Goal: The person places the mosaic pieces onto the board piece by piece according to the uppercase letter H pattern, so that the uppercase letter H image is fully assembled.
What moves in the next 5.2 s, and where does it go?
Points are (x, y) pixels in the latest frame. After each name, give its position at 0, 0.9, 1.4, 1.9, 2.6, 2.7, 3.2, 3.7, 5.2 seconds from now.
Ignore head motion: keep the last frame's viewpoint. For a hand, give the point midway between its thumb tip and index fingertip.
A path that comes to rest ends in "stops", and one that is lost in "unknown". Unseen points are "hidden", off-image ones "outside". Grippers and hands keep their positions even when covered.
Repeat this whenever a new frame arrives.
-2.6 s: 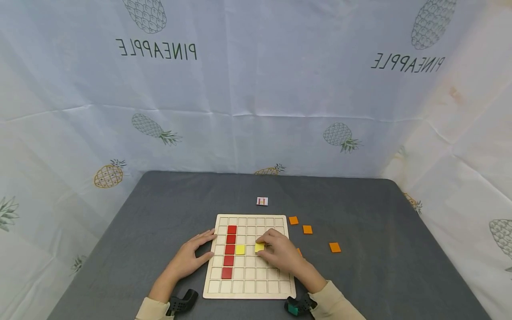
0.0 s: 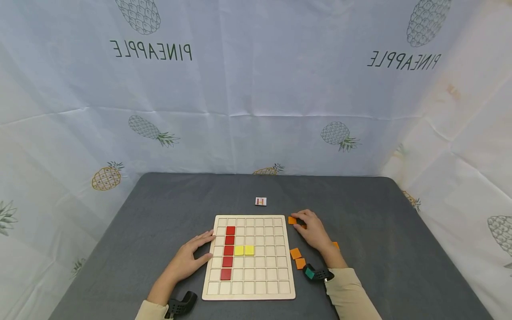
orange square tile: (292, 220) (277, 225) (262, 230) stops
orange square tile: (306, 229) (306, 229) (306, 229) (306, 229) (306, 229) (306, 229) (306, 229) (306, 229) (271, 240)
right hand: (293, 222) (277, 226) (262, 231) (258, 233) (274, 226) (280, 225) (302, 227) (308, 232) (271, 240)

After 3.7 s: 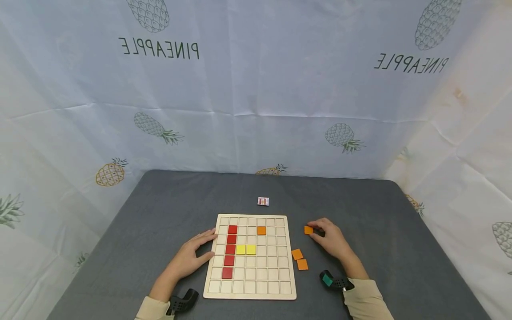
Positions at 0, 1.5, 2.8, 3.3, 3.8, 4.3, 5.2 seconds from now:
orange square tile: (309, 230) (273, 240) (262, 240) stops
orange square tile: (337, 248) (337, 248) (337, 248) (337, 248) (337, 248) (336, 248) (315, 247)
right hand: (310, 233) (273, 240) (267, 238) (294, 241) (326, 245) (337, 251) (315, 251)

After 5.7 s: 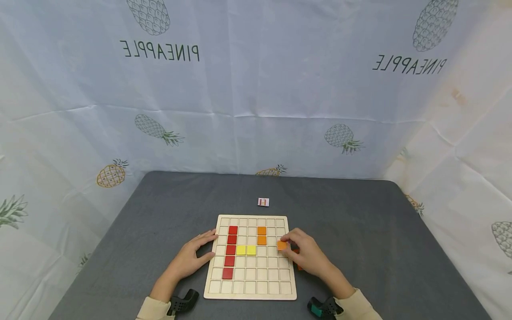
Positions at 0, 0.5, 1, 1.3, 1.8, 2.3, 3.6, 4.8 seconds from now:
orange square tile: (282, 245) (263, 250) stops
orange square tile: (297, 255) (297, 255) (297, 255) (297, 255) (297, 255) (298, 255) (272, 260) (261, 261)
right hand: (281, 249) (262, 252) (260, 254) (267, 247) (294, 250) (300, 254) (273, 263) (277, 261)

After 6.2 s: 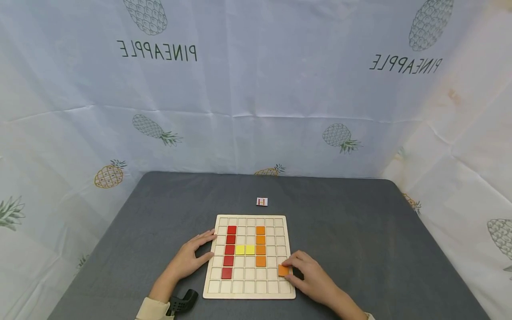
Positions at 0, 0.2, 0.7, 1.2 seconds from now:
orange square tile: (283, 270) (273, 273) (261, 274) (261, 273)
right hand: (283, 275) (273, 278) (261, 278) (261, 277)

